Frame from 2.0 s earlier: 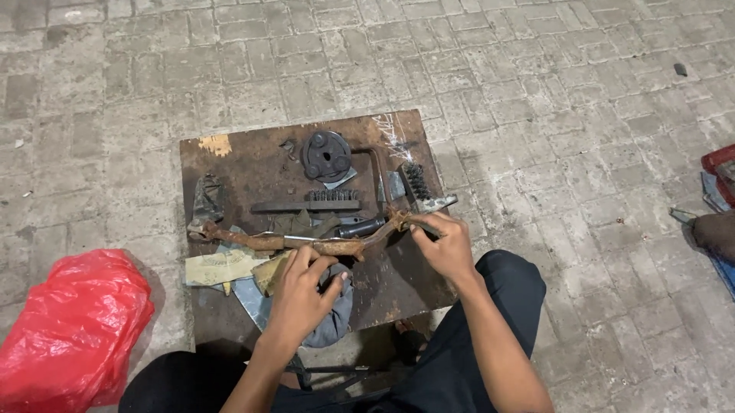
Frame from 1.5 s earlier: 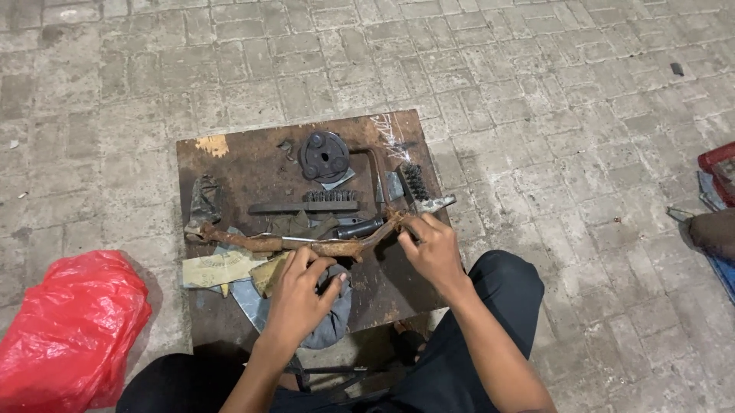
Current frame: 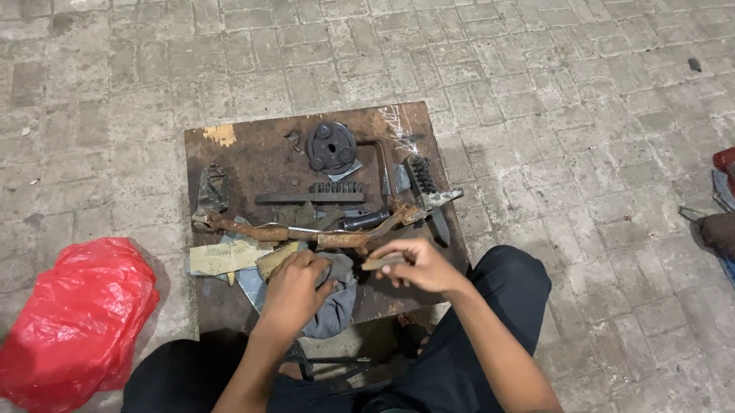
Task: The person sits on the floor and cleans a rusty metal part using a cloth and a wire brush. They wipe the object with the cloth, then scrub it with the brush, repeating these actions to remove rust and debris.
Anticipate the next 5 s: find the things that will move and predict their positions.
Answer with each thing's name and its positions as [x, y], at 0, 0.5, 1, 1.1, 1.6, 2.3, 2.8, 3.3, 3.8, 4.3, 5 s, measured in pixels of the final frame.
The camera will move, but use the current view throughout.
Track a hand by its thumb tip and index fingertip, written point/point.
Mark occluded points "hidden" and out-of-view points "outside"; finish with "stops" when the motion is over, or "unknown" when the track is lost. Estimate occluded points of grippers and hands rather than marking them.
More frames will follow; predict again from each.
grey cloth: [333, 301] [335, 301] [341, 294] [342, 294] [341, 296] [342, 298] [340, 304] [335, 300] [336, 305] [337, 305] [348, 286]
small folded brown sandpaper strip: [381, 263] [379, 269] [384, 263] [384, 265] [377, 278] [382, 273] [378, 266] [376, 254] [365, 265] [366, 255] [436, 202]
left hand: [329, 280]/[328, 267] [350, 272]/[355, 273] [344, 279]/[364, 261] [352, 280]/[365, 259] [351, 280]/[367, 269] [349, 276]/[369, 267] [340, 274]/[357, 262] [329, 264]/[340, 250] [349, 268]/[355, 256] [338, 256]/[349, 248] [361, 276]/[361, 260]
right hand: [384, 269]/[372, 256] [376, 276]/[369, 267] [377, 271]/[368, 250] [375, 274]/[365, 252] [373, 286]/[364, 279] [377, 280]/[383, 277] [371, 271]/[371, 268] [380, 256]/[379, 253] [377, 265]/[377, 258] [380, 256]/[381, 257] [445, 212]/[433, 201]

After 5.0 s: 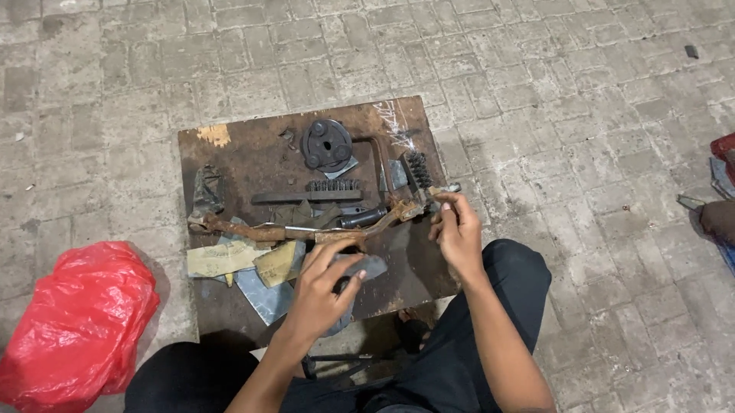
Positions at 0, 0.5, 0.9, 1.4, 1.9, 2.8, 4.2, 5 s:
small folded brown sandpaper strip: [438, 198] [429, 211] [413, 215] [409, 216] [413, 215] [419, 218] [421, 213] [426, 217]
left hand: [362, 273]/[362, 257] [351, 265]/[352, 250] [353, 267]/[352, 251] [353, 266]/[353, 252] [362, 280]/[363, 275] [360, 280]/[361, 277] [363, 284]/[364, 278] [360, 288]/[360, 277]
right hand: [446, 208]/[434, 198] [424, 210]/[422, 196] [418, 218]/[408, 209] [416, 222]/[409, 215] [425, 223]/[414, 210] [421, 220]/[416, 214] [423, 214]/[415, 212] [426, 226]/[422, 210]

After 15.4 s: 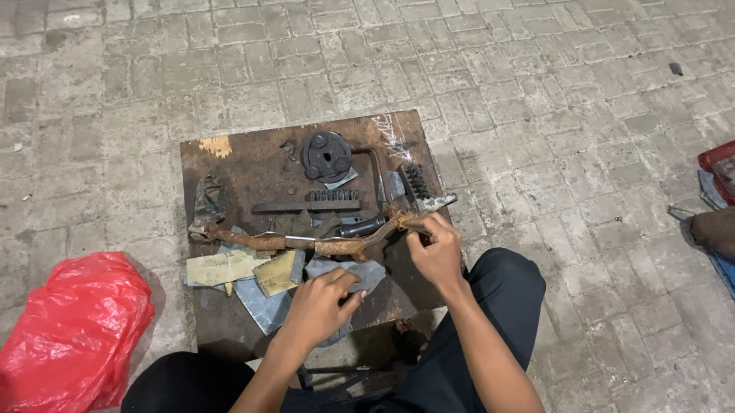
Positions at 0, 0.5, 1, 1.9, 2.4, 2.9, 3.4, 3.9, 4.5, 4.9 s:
right hand: [415, 234]/[407, 224] [402, 234]/[405, 229] [406, 234]/[408, 233] [403, 237]/[404, 230] [399, 229]/[400, 224] [399, 229]/[401, 225] [401, 227]/[397, 221] [410, 232]/[408, 228] [399, 226]/[400, 221] [400, 228]/[408, 232]

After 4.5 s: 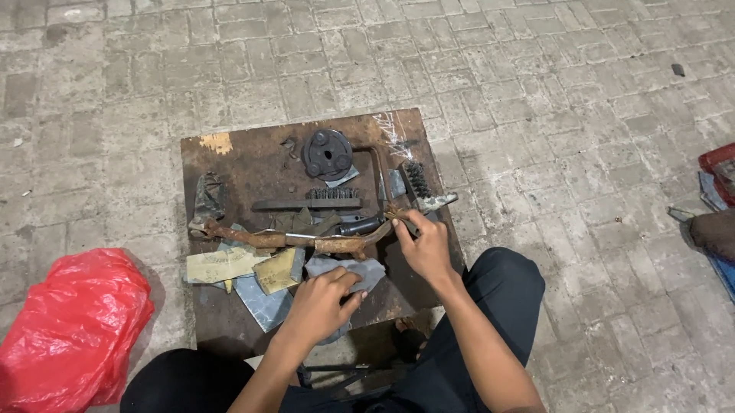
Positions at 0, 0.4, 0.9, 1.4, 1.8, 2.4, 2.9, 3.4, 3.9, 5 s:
grey cloth: [353, 275] [353, 275] [353, 275] [353, 275] [353, 275] [331, 270] [327, 270] [344, 278] [349, 274] [349, 274]
small folded brown sandpaper strip: [405, 223] [406, 223] [391, 233] [378, 238] [375, 235] [370, 237] [370, 239] [409, 220] [404, 222] [411, 225]
right hand: [398, 223]/[400, 218] [400, 226]/[407, 230] [393, 248]/[391, 247] [378, 246]/[371, 230] [377, 241]/[368, 224] [373, 247]/[370, 226] [369, 250]/[366, 226] [410, 228]/[404, 212] [407, 233]/[402, 212] [413, 233]/[408, 216]

